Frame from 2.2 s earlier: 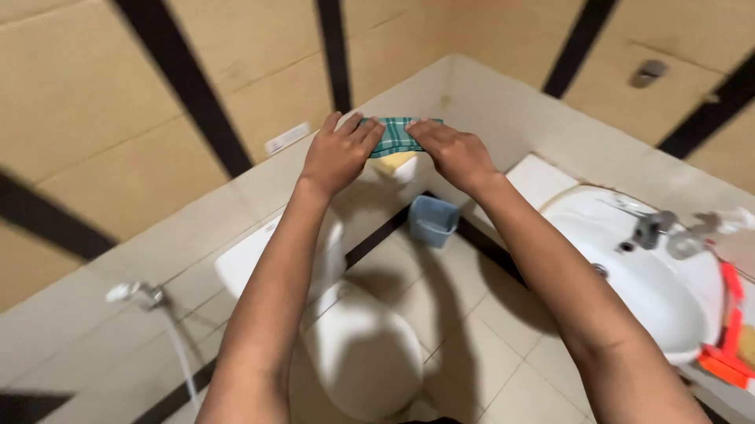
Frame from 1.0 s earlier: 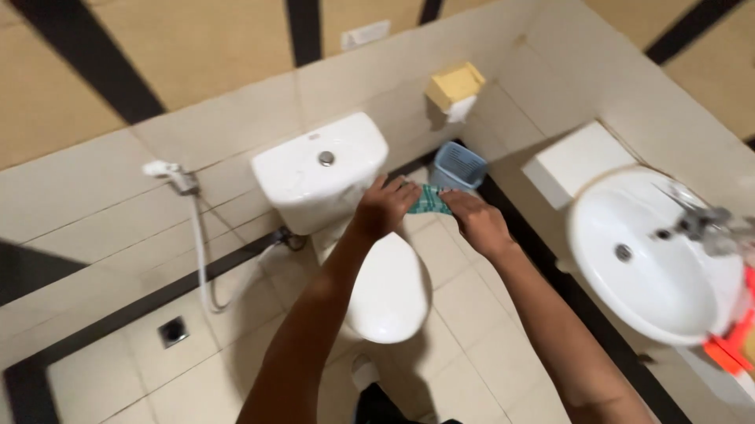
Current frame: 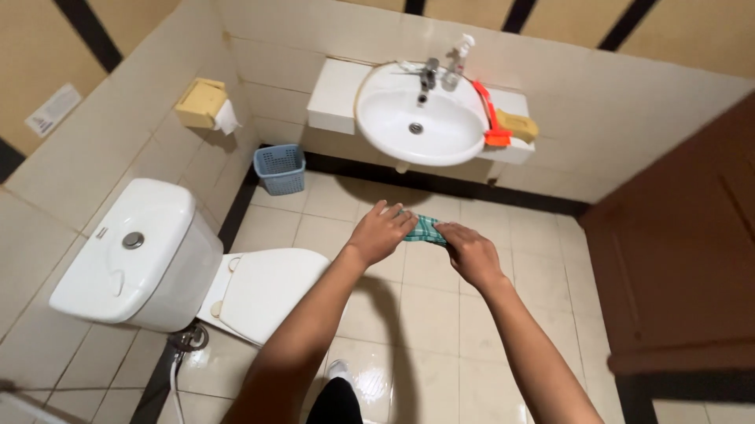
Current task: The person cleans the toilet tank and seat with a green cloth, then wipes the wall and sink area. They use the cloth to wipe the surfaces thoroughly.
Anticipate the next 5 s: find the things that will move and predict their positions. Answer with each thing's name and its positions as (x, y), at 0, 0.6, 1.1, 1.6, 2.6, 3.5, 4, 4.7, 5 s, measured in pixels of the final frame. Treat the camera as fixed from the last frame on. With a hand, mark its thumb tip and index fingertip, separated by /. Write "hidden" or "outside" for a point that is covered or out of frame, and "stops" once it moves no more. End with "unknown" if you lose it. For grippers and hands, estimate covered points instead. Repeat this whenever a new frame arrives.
green plaid cloth: (425, 230) (389, 241) (207, 257) (109, 274) (121, 229) (146, 211) (145, 232) (150, 241) (143, 219)
left hand: (396, 229)/(412, 217) (363, 234)/(382, 227) (182, 259)/(201, 245) (86, 287)/(99, 268) (89, 272)/(92, 257) (82, 283)/(86, 265) (75, 280)/(81, 263) (76, 282)/(82, 264) (82, 279)/(91, 265)
right hand: (448, 242)/(438, 227) (413, 259)/(404, 240) (222, 270)/(215, 252) (124, 292)/(115, 270) (141, 241)/(130, 225) (167, 219)/(153, 204) (167, 245)/(157, 227) (173, 252)/(159, 235) (163, 224)/(153, 213)

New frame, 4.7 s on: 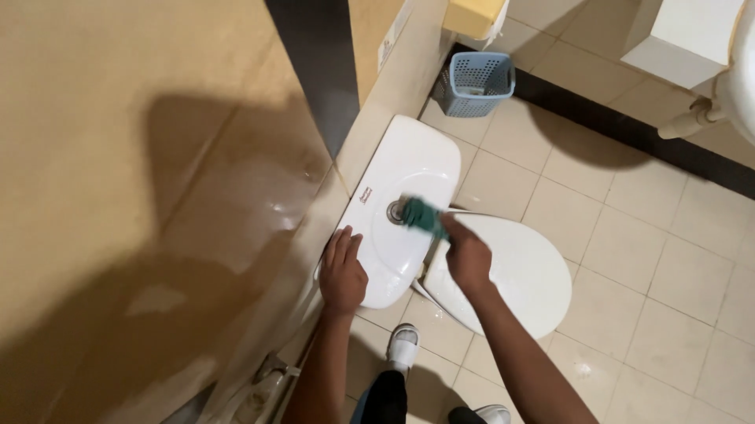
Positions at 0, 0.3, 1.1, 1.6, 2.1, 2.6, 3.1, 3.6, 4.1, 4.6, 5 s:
green plaid cloth: (428, 219) (418, 183) (384, 260) (390, 268) (393, 286) (457, 314) (503, 316) (519, 282) stops
left hand: (352, 257)/(358, 237) (359, 256)/(369, 241) (357, 263)/(360, 233) (358, 262)/(353, 231) (375, 296)/(379, 262) (437, 322)/(449, 302) (483, 314)/(496, 306) (498, 280)/(511, 270) (503, 285)/(514, 273) stops
right hand: (457, 243)/(442, 216) (443, 198)/(431, 178) (413, 283)/(392, 259) (414, 293)/(401, 263) (425, 300)/(401, 277) (480, 330)/(462, 309) (525, 333)/(509, 312) (512, 296)/(518, 279) stops

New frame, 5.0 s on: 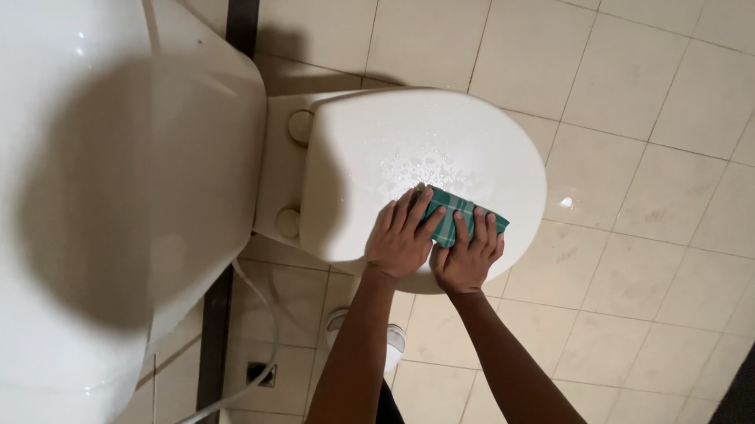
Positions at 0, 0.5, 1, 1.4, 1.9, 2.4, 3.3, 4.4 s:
green plaid cloth: (460, 218) (462, 228) (453, 245) (458, 257) (455, 273) (488, 232) (435, 208) (417, 147)
left hand: (428, 230)/(441, 206) (434, 240)/(444, 217) (426, 255)/(433, 231) (426, 264)/(435, 238) (414, 264)/(424, 235) (414, 252)/(424, 229) (421, 268)/(419, 251) (356, 267)/(348, 249)
right hand: (447, 241)/(460, 214) (446, 245)/(459, 217) (443, 265)/(456, 235) (446, 271)/(460, 244) (419, 284)/(449, 257) (470, 243)/(488, 217) (421, 226)/(424, 196) (401, 158)/(410, 126)

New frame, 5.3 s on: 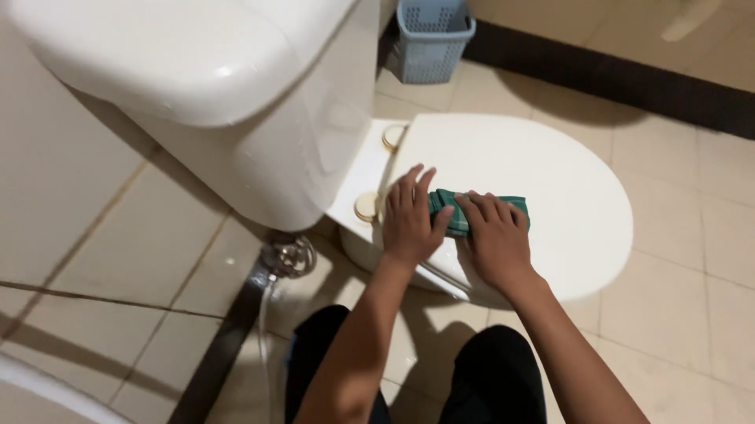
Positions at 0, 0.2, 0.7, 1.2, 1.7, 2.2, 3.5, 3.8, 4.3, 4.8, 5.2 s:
green plaid cloth: (475, 213) (492, 226) (492, 145) (434, 155) (466, 206) (518, 221) (430, 202) (476, 266) (574, 220) (535, 255) (527, 221)
left hand: (449, 203)/(430, 170) (452, 205)/(430, 170) (455, 209)/(426, 171) (451, 216)/(420, 173) (445, 212)/(428, 171) (440, 205)/(434, 191) (390, 193)/(387, 167) (443, 190)/(442, 177) (450, 207)/(446, 182) stops
right hand: (463, 235)/(459, 197) (485, 249)/(480, 208) (478, 160)/(482, 128) (423, 172)/(422, 139) (453, 227)/(455, 188) (497, 240)/(507, 201) (415, 229)/(409, 192) (469, 295)/(458, 251) (553, 237)/(568, 202) (518, 279)/(525, 237) (508, 239)/(522, 201)

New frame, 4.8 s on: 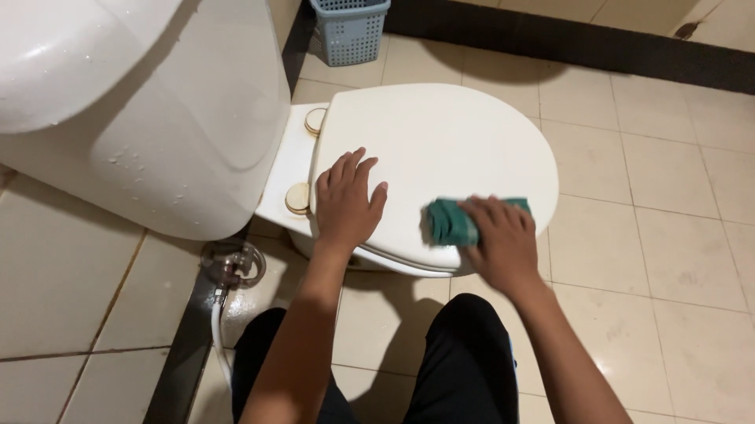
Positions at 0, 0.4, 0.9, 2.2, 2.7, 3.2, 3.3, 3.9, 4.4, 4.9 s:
green plaid cloth: (473, 221) (461, 189) (485, 169) (446, 154) (445, 222) (454, 163) (453, 166) (416, 191) (415, 206) (462, 196)
left hand: (383, 186)/(373, 159) (382, 187)/(374, 159) (383, 185)/(373, 159) (378, 185)/(373, 161) (380, 184)/(374, 160) (379, 188)/(373, 162) (374, 196)/(369, 170) (308, 215)/(306, 192) (297, 205)/(304, 186) (393, 203)/(395, 181)
right hand: (461, 247)/(461, 205) (446, 209)/(453, 169) (473, 188)/(475, 154) (438, 178)/(433, 140) (434, 245)/(430, 204) (441, 188)/(442, 149) (440, 188)/(441, 149) (397, 218)/(402, 174) (396, 236)/(399, 192) (442, 221)/(448, 177)

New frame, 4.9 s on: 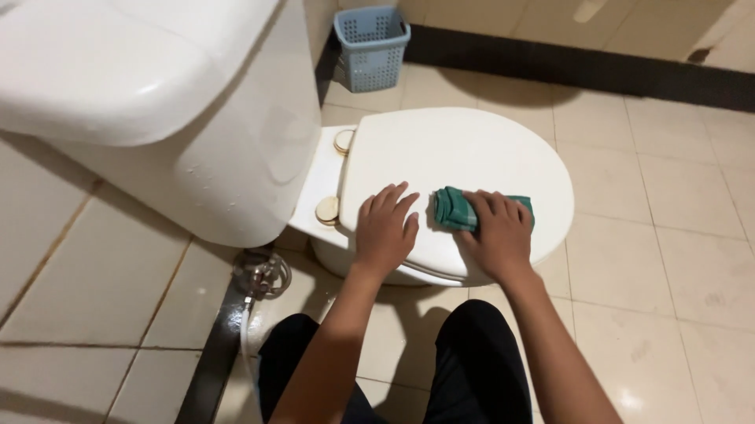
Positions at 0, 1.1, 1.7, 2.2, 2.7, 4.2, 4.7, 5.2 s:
green plaid cloth: (479, 211) (481, 176) (527, 192) (526, 187) (536, 200) hidden hidden hidden
left hand: (415, 217)/(417, 197) (435, 157)/(438, 153) (442, 168)/(443, 160) (441, 168)/(442, 159) (537, 198)/(514, 151) unknown
right hand: (460, 234)/(466, 194) (458, 199)/(471, 161) (499, 210)/(520, 176) (503, 204)/(523, 169) (550, 228)/(528, 197) unknown

